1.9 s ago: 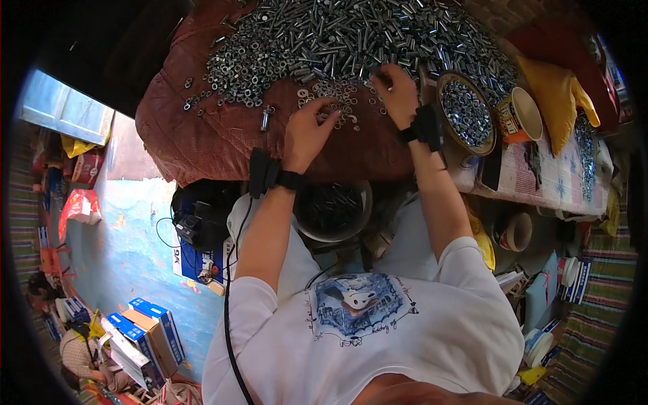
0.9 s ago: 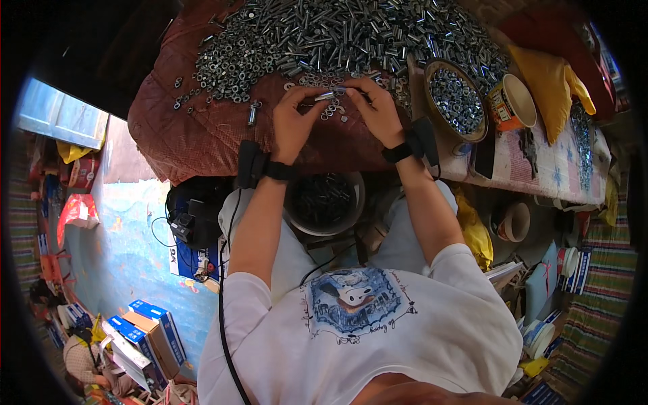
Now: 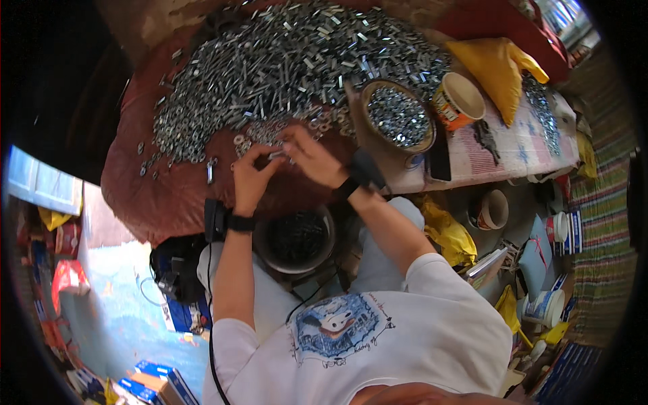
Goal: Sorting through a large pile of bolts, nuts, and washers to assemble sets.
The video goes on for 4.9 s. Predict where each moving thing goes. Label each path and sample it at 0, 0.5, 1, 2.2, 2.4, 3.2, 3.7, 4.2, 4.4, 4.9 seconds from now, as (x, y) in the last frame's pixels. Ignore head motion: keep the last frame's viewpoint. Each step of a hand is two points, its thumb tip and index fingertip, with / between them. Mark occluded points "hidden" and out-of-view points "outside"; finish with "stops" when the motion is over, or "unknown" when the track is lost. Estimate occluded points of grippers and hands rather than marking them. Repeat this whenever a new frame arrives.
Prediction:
steel anchor bolt: (275, 155) (276, 160) (273, 159) (271, 160) (280, 150) (265, 149) (261, 150) (277, 156) stops
left hand: (280, 159)/(276, 150) (283, 165)/(280, 153) (284, 162)/(281, 152) (274, 164)/(267, 152) (279, 165)/(273, 155) (267, 160)/(264, 155) (263, 162)/(261, 156) (277, 169)/(272, 161) stops
right hand: (285, 148)/(281, 138) (269, 168)/(272, 145) (278, 150)/(268, 141) (331, 127)/(329, 121) (314, 129)/(316, 125) (294, 144)/(293, 133) (299, 143)/(296, 134) (280, 141)/(281, 136) (281, 137)/(283, 133) (276, 144)/(274, 136)

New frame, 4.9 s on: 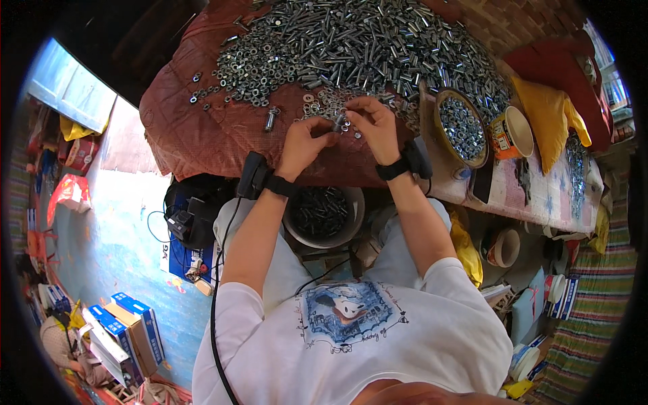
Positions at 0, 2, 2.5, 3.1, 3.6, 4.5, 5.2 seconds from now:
steel anchor bolt: (339, 125) (282, 107) (316, 124) (352, 144) (334, 131) (344, 142) (349, 151)
left hand: (337, 137)/(333, 130) (280, 122)/(275, 114) (313, 136)/(310, 124) (338, 152)/(342, 141) (327, 138)/(328, 127) (333, 147)/(334, 137) (339, 156)/(341, 146)
right hand: (348, 114)/(348, 106) (293, 98)/(285, 89) (341, 117)/(334, 104) (365, 146)/(364, 147) (383, 130)/(376, 117) (361, 146)/(363, 131) (362, 142)/(358, 158)

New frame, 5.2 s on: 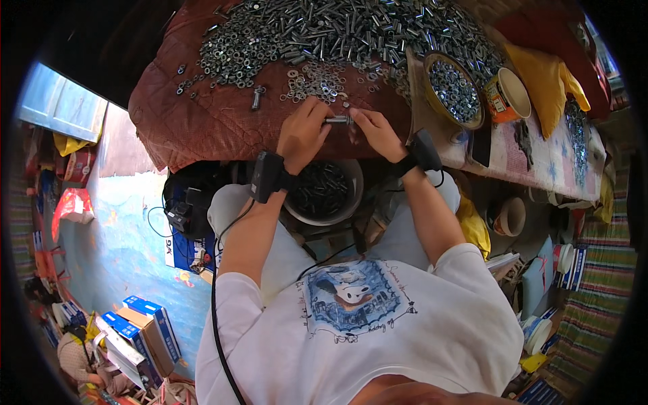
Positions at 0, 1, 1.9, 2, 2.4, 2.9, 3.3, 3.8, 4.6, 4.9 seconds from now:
steel anchor bolt: (338, 120) (338, 117) (334, 109) (333, 111) (345, 113) (325, 154) hidden hidden hidden hidden
left hand: (328, 126)/(329, 116) (325, 117)/(326, 106) (319, 111)/(321, 103) (318, 111)/(320, 102) (330, 106)/(331, 101) (321, 58)/(308, 57) (316, 58)/(308, 55) (325, 121)/(324, 115) (324, 120)/(322, 114) (329, 124)/(324, 115)
right hand: (351, 111)/(348, 128) (347, 117)/(349, 125) (349, 113)/(350, 108) (346, 115)/(346, 110) (358, 109)/(360, 121) (337, 143)/(341, 148) (367, 101)/(370, 96) (372, 80)/(378, 65) (353, 93)/(357, 88) (341, 109)/(343, 100)

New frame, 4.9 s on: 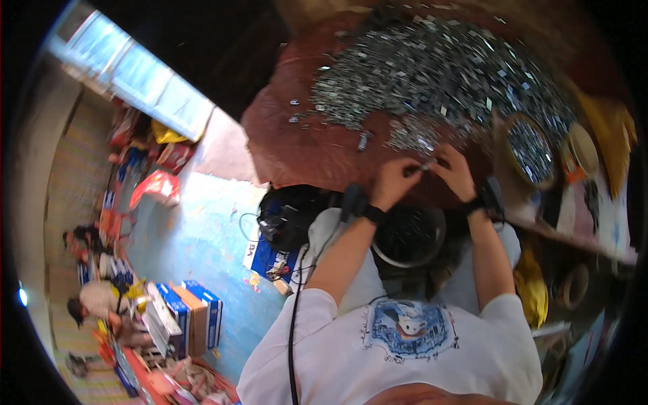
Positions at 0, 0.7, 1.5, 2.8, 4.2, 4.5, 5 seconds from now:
steel anchor bolt: (422, 167) (424, 161) (418, 158) (422, 163) (393, 175) (397, 174) (384, 167)
left hand: (420, 174)/(417, 166) (419, 167)/(420, 162) (412, 164)/(411, 159) (414, 167)/(416, 154) (389, 175)/(392, 165) (394, 172)/(396, 164) (382, 160)/(384, 150)
right hand: (431, 163)/(434, 154) (475, 138)/(475, 125) (467, 137)/(466, 125) (432, 168)/(423, 157) (422, 142)/(421, 136) (403, 161)/(399, 152) (392, 158)/(384, 148)

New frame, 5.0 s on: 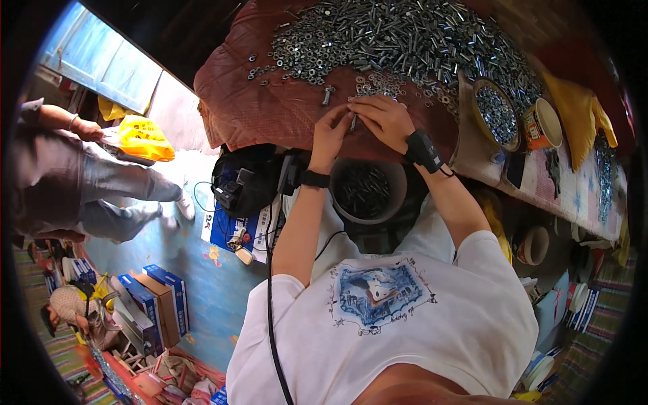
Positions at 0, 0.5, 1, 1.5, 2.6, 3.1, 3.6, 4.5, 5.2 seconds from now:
steel anchor bolt: (353, 122) (309, 106) (327, 93) (357, 130) (401, 158) (409, 144) (389, 123) (399, 130) (396, 139)
left hand: (351, 114)/(352, 105) (308, 111)/(308, 105) (323, 101)/(319, 91) (360, 139)/(357, 125) (391, 165)/(391, 151) (399, 154)/(399, 139) (379, 131)/(379, 119) (391, 138)/(391, 127) (381, 146)/(386, 134)
right hand: (363, 112)/(355, 102) (335, 80)/(329, 71) (337, 89)/(331, 80) (397, 121)/(402, 102) (423, 162)/(420, 147) (426, 152)/(425, 138) (406, 129)/(405, 117) (413, 139)/(413, 125) (405, 143)/(409, 135)

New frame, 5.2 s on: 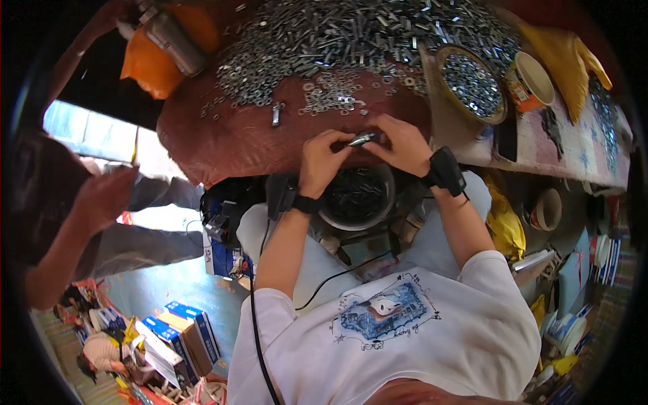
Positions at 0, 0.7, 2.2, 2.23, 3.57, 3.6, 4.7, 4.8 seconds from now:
steel anchor bolt: (360, 140) (328, 162) hidden hidden hidden hidden hidden hidden
left hand: (347, 150)/(350, 137) (322, 169)/(321, 161) (337, 131)/(335, 124) (334, 130)/(332, 123) (331, 134)/(325, 132) stops
right hand: (371, 142)/(375, 132) (336, 163)/(348, 154) (403, 88)/(402, 83) (399, 83)/(398, 78) (399, 73)/(393, 62) (403, 69)/(397, 59) (343, 107)/(340, 92) (344, 112)/(341, 98)

